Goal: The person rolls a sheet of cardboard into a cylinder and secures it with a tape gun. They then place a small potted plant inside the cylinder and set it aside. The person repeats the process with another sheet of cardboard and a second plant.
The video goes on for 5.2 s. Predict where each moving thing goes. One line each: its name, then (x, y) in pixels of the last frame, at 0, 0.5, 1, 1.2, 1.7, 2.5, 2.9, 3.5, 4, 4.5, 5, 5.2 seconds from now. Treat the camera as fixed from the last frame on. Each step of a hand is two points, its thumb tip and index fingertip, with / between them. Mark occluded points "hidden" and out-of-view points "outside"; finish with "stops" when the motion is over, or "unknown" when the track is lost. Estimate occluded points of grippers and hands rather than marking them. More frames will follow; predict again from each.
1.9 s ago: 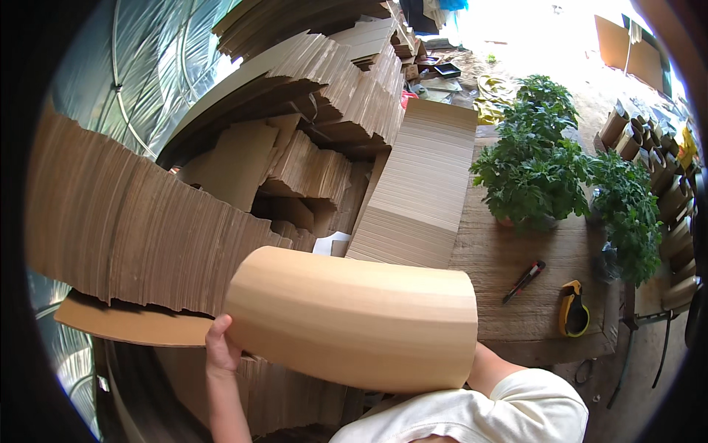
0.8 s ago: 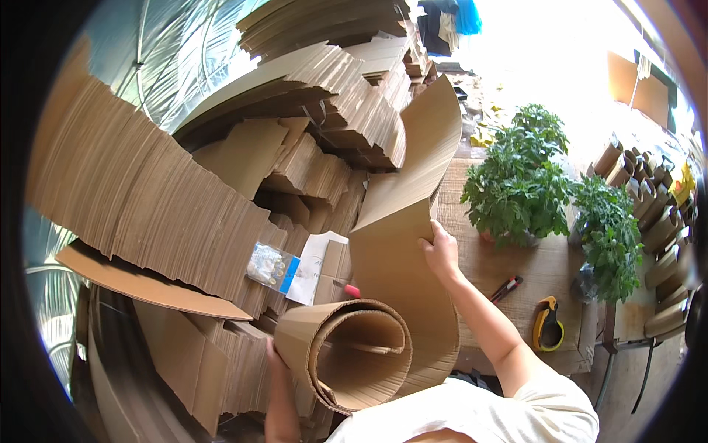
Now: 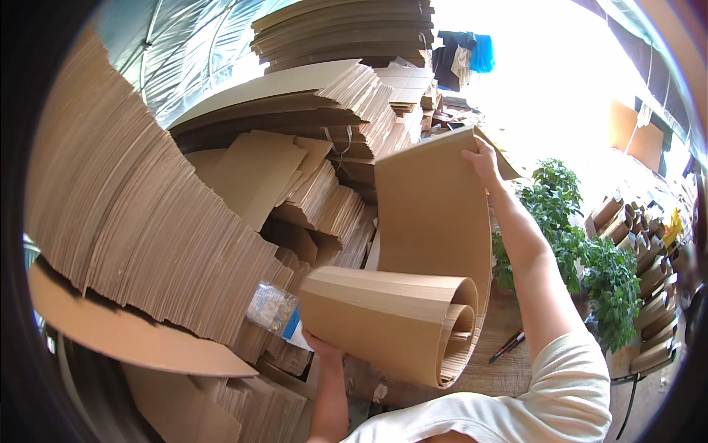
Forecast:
corrugated cardboard sheet: (431, 210) (438, 246) (441, 259) (445, 265) (430, 271) (433, 274) (428, 290) (424, 290) (422, 275) (452, 281) (459, 293) (458, 296)
corrugated cardboard sheet: (376, 327) (402, 336) (407, 351) (415, 340) (394, 343) (398, 336) (399, 397) (390, 401) (371, 376) (376, 266) (389, 286) (398, 303)
left hand: (305, 321)/(318, 310) (337, 341)/(346, 346) (343, 353)/(354, 350) (346, 336)/(353, 333) (314, 330)/(330, 330) (371, 395)/(369, 390) (382, 394)/(367, 379) (380, 439)/(393, 429) (394, 414)/(395, 409) (355, 364)/(355, 357) (350, 382)/(352, 368) (357, 394)/(363, 383)
right hand: (463, 153)/(463, 139) (448, 266)/(461, 262) (462, 343)/(463, 348) (476, 340)/(475, 339) (446, 383)/(441, 369) (447, 339)/(445, 332) (409, 395)/(402, 387) (453, 366)/(464, 356) (425, 334)/(423, 328) (445, 383)/(446, 380) (445, 396)/(444, 392) (450, 395)/(448, 393)

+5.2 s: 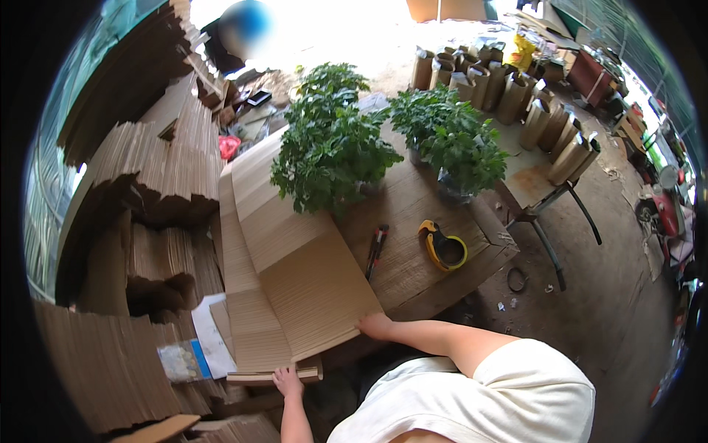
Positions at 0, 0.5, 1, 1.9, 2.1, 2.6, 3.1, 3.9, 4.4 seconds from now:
corrugated cardboard sheet: (293, 244) (291, 247) (244, 240) (286, 244) (306, 250) stops
corrugated cardboard sheet: (243, 288) (245, 289) (266, 296) stops
leafy potted plant: (334, 164) (334, 164) (334, 164) (334, 164) (334, 164) (334, 164) (340, 170) (342, 170) (311, 196)
red and black utility knife: (376, 250) (376, 250) (376, 250) (376, 250) (388, 249) (429, 211) stops
left hand: (297, 378)/(294, 366) (341, 364)/(318, 350) (303, 341)/(282, 329) (330, 346)/(309, 330) (333, 349)/(308, 332) (346, 348)/(343, 330) (370, 341)/(370, 330) (371, 339)/(371, 329) (405, 320)/(406, 310)
right hand: (363, 328)/(361, 327) (368, 326)/(362, 326) (282, 317)/(274, 316) (373, 278)/(370, 273) (388, 254)/(382, 249) (397, 221)/(396, 209) (340, 208)/(341, 192) (335, 209)/(337, 190) (350, 238)/(346, 222)

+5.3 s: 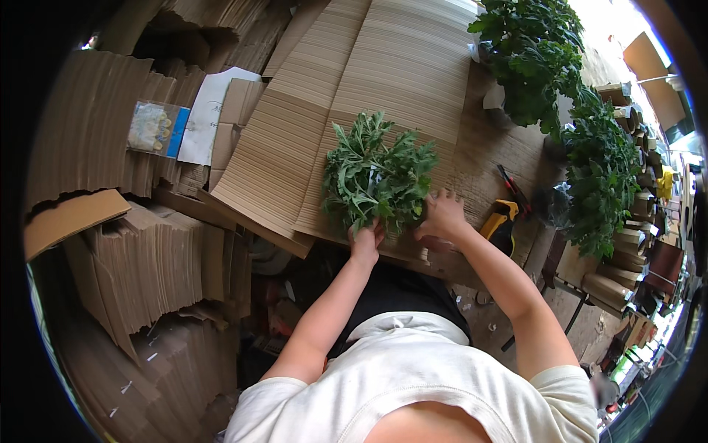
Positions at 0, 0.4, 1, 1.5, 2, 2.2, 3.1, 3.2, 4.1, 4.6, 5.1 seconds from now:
corrugated cardboard sheet: (396, 111) (396, 111) (396, 111) (396, 111) (396, 111) (396, 111) (378, 122) (379, 122) (390, 117) stops
leafy potted plant: (384, 183) (383, 175) (385, 176) (382, 176) (380, 197) (361, 214) (369, 220) (369, 220) (365, 218) (369, 205) (368, 203)
small white paper slip: hidden (346, 258) (478, 223) (498, 169) stops
left hand: (372, 216)/(375, 212) (337, 278)/(339, 275) (465, 249)/(467, 239) (391, 227)/(393, 214) (385, 217)/(379, 204) (368, 232)/(360, 218) (327, 237)/(302, 224) (319, 234)/(303, 229) (296, 180)/(307, 189) (307, 207)/(309, 204) (400, 266)/(400, 268)
right hand: (422, 237)/(428, 195) (412, 225)/(426, 185) (478, 228)/(477, 202) (423, 238)/(433, 188) (437, 247)/(432, 209) (428, 254)/(416, 216) (395, 190)/(389, 180) (414, 192)/(415, 172) (431, 258)/(434, 207) (433, 248)/(441, 198) (432, 249)/(437, 194)

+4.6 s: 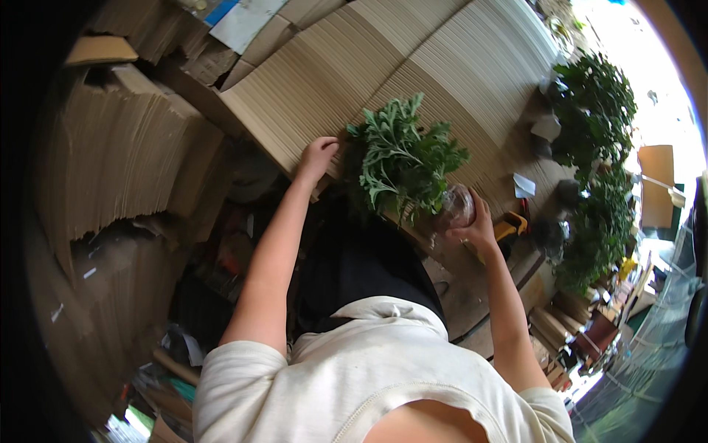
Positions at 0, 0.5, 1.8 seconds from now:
left hand: (336, 141)/(335, 140) (406, 238)/(403, 239) (416, 214)/(416, 214)

